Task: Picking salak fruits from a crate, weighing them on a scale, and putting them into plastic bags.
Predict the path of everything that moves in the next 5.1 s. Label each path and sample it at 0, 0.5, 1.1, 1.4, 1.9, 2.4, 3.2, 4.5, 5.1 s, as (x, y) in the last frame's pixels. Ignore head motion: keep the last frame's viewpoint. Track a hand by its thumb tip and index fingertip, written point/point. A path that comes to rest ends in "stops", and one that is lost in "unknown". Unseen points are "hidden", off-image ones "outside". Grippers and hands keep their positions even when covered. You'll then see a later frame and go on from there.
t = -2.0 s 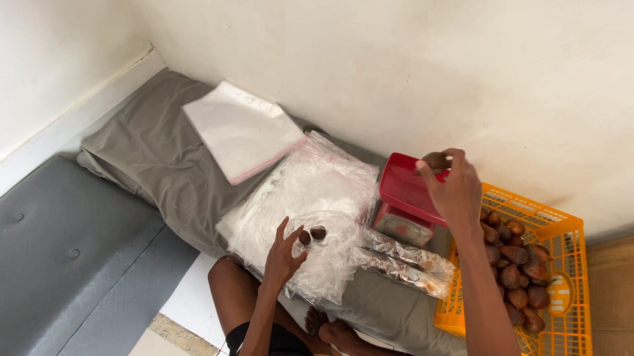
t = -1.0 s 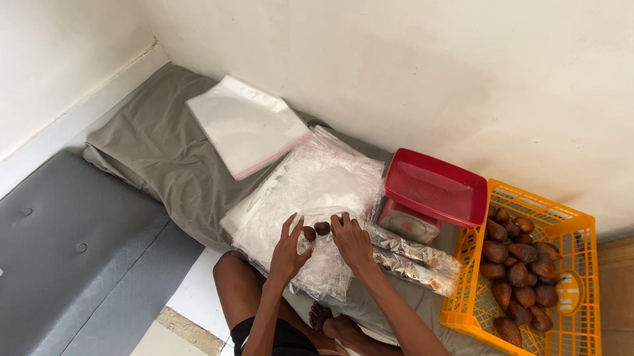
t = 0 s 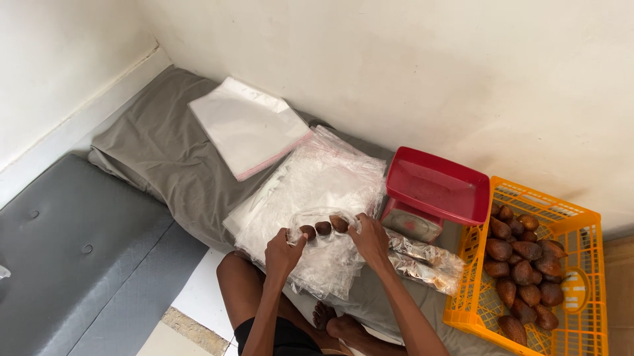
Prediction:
brown salak fruit: (339, 224) (334, 235) (348, 241) (358, 236) hidden hidden (345, 236) hidden (349, 251)
small brown salak fruit: (323, 228) (316, 240) (333, 247) (339, 241) (333, 238) (327, 235) (330, 242) hidden (325, 253)
pointed brown salak fruit: (307, 232) (298, 239) (317, 243) (318, 240) (316, 245) (308, 235) (314, 241) hidden (300, 255)
left hand: (306, 237)/(294, 240) (276, 228)/(268, 227) (300, 234)/(295, 224) (296, 237)/(289, 229) (273, 230)/(269, 223) (281, 228)/(277, 229) (292, 223)/(295, 228) (280, 239)/(278, 236) (273, 225)/(280, 225)
right hand: (349, 229)/(355, 221) (349, 227)/(348, 228) (355, 239)/(365, 237) (370, 236)/(376, 236) (383, 237)/(390, 230) (371, 226)/(371, 226) (369, 226)/(367, 229) (385, 244)/(391, 244) (376, 251)/(382, 254)

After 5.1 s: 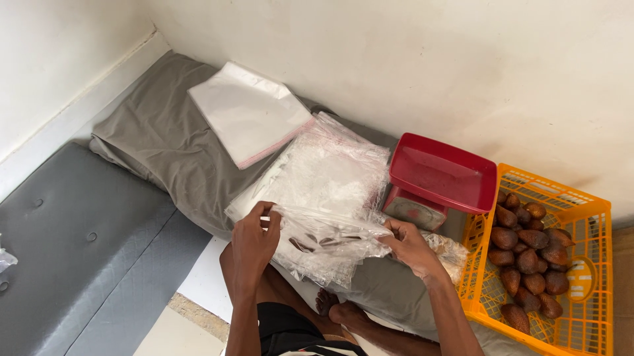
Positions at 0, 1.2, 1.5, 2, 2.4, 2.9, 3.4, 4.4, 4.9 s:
clear plastic bag: (329, 234) (331, 211) (325, 207) (317, 187) (310, 187) (310, 185) (316, 194) (313, 191) (319, 191)
brown salak fruit: (351, 239) (357, 225) (359, 221) (345, 212) (338, 211) (321, 207) (338, 217) (332, 215) (336, 225)
small brown salak fruit: (327, 241) (335, 225) (337, 220) (322, 209) (316, 213) (299, 212) (316, 221) (311, 218) (315, 224)
pointed brown salak fruit: (301, 243) (311, 227) (310, 219) (297, 207) (291, 213) (276, 211) (292, 222) stops
left hand: (274, 213)/(280, 213) (283, 208)/(277, 206) (264, 199)/(257, 196) (255, 168)/(255, 169) (255, 167)/(260, 167) (246, 166)/(251, 164) (256, 178)/(248, 175) (250, 168)/(247, 168) (237, 164)/(255, 167)
right hand: (379, 240)/(385, 242) (383, 201)/(393, 207) (391, 198)/(401, 201) (375, 186)/(379, 186) (369, 176)/(375, 182) (364, 179)/(372, 180) (378, 180)/(387, 181) (372, 176)/(377, 181) (377, 171)/(382, 179)

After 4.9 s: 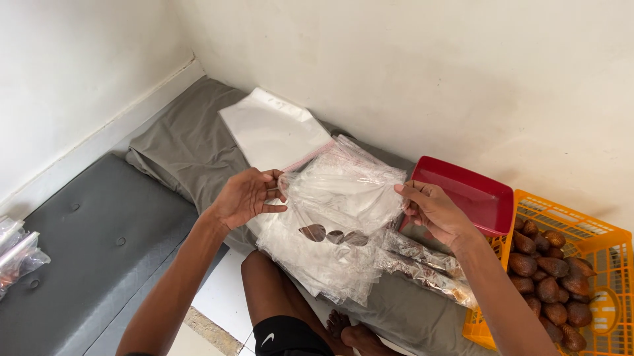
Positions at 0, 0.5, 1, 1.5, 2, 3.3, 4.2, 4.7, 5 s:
clear plastic bag: (341, 206) (341, 201) (342, 197) (342, 199) (340, 200) (342, 194) (333, 196) (335, 223) (332, 229)
brown salak fruit: (357, 238) (357, 231) (361, 226) (357, 223) (353, 226) (358, 228) (355, 171) (356, 178) (354, 178)
small brown salak fruit: (336, 236) (337, 230) (339, 226) (337, 226) (335, 226) (336, 224) (337, 169) stops
pointed brown salak fruit: (314, 232) (315, 227) (318, 223) (317, 225) (315, 226) (314, 220) (319, 167) (321, 175) (319, 176)
left hand: (269, 176)/(283, 180) (288, 184)/(281, 182) (275, 177)/(270, 173) (285, 178)/(279, 178) (290, 177)/(290, 175) (276, 146)/(286, 148) (275, 182)/(281, 175) (277, 262)/(281, 257) (294, 270)/(270, 281)
right hand: (396, 190)/(401, 197) (397, 194)/(405, 191) (409, 191)/(409, 187) (397, 196)/(400, 203) (393, 192)/(393, 191) (421, 164)/(404, 162) (398, 208)/(388, 198) (392, 273)/(387, 259) (369, 263)/(385, 273)

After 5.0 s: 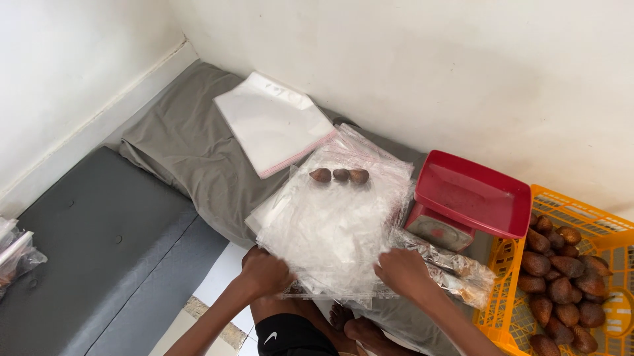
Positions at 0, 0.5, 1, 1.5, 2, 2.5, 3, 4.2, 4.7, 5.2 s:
clear plastic bag: (335, 229) (334, 235) (335, 236) (334, 238) (333, 239) (333, 239) (334, 240) (333, 244) stops
brown salak fruit: (359, 176) (358, 180) (358, 180) (358, 180) (357, 183) (357, 182) (354, 186) (357, 200) (355, 203) (355, 208)
small brown salak fruit: (341, 175) (339, 180) (339, 180) (339, 180) (339, 180) (340, 184) (339, 185) (339, 198) (338, 202) (339, 204)
pointed brown salak fruit: (321, 175) (319, 179) (319, 179) (319, 179) (321, 183) (323, 183) (323, 183) (321, 197) (320, 201) (321, 202)
left hand: (296, 272)/(271, 285) (333, 207)/(333, 187) (330, 216)/(326, 194) (331, 217)/(319, 196) (323, 203)/(318, 201) (314, 196)/(320, 181) (308, 192)/(315, 184) (310, 193)/(314, 184) (308, 201)/(315, 189) (308, 204)/(311, 195)
right hand: (374, 264)/(390, 274) (336, 204)/(338, 185) (341, 219)/(346, 199) (344, 214)/(350, 200) (352, 202)/(354, 193) (358, 195)/(361, 178) (362, 192)/(359, 186) (364, 205)/(356, 188) (361, 212)/(358, 194) (361, 218)/(356, 195)

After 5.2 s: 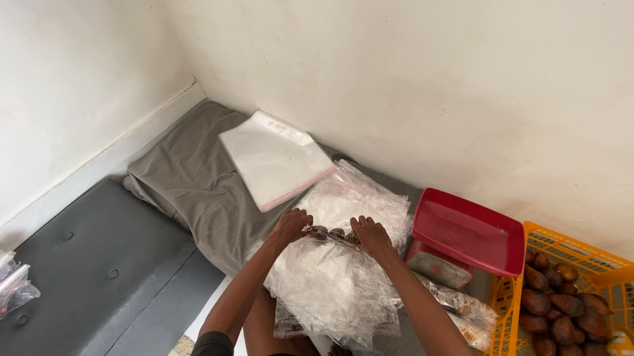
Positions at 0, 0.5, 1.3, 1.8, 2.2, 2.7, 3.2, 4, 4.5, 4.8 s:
brown salak fruit: (353, 238) (351, 238) (350, 244) (349, 247) (351, 250) (350, 250) (350, 254) hidden hidden hidden
small brown salak fruit: (337, 234) (335, 235) (333, 243) (333, 244) (333, 246) (332, 249) (333, 254) hidden hidden hidden
pointed brown salak fruit: (319, 232) (319, 234) (317, 239) (316, 242) (315, 244) (314, 247) (316, 252) hidden hidden hidden
left hand: (306, 234)/(310, 225) (304, 237)/(309, 227) (302, 242)/(310, 235) (307, 239)/(307, 238) (307, 245)/(309, 234) (305, 253)/(314, 237) (304, 259)/(308, 247) (300, 262)/(311, 247) (290, 260)/(305, 249) (290, 266)/(303, 253)
right hand: (358, 248)/(354, 225) (359, 249)/(353, 230) (360, 256)/(355, 241) (356, 251)/(357, 242) (354, 257)/(354, 238) (353, 264)/(355, 245) (355, 270)/(355, 248) (352, 273)/(352, 256) (354, 277)/(355, 265) (357, 271)/(356, 268)

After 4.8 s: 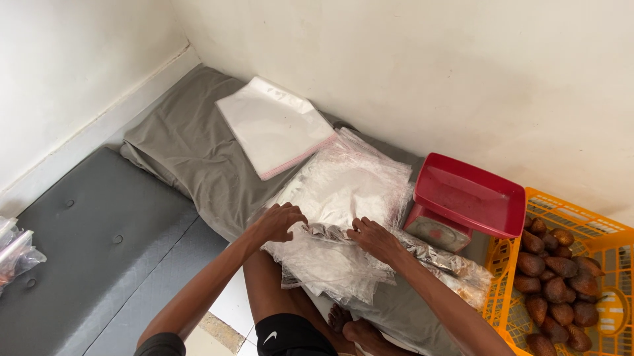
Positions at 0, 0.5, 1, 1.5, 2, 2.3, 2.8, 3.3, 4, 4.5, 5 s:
clear plastic bag: (330, 250) (333, 252) (333, 254) (333, 256) (334, 259) (333, 256) (327, 256) (323, 260) (324, 265) stops
left hand: (291, 236)/(304, 223) (311, 237)/(318, 219) (310, 244)/(314, 231) (306, 251)/(316, 231) (304, 253)/(313, 232) (303, 253)/(313, 234) (298, 252)/(305, 232) (286, 249)/(292, 238) (305, 242)/(306, 236) (303, 257)/(313, 242) (303, 270)/(309, 252)
right hand: (358, 240)/(357, 237) (356, 251)/(360, 249) (358, 247)/(357, 229) (363, 259)/(357, 238) (361, 262)/(360, 244) (361, 263)/(361, 244) (359, 260)/(361, 250) (363, 261)/(360, 254) (359, 256)/(362, 262) (361, 266)/(360, 266) (359, 273)/(356, 254)

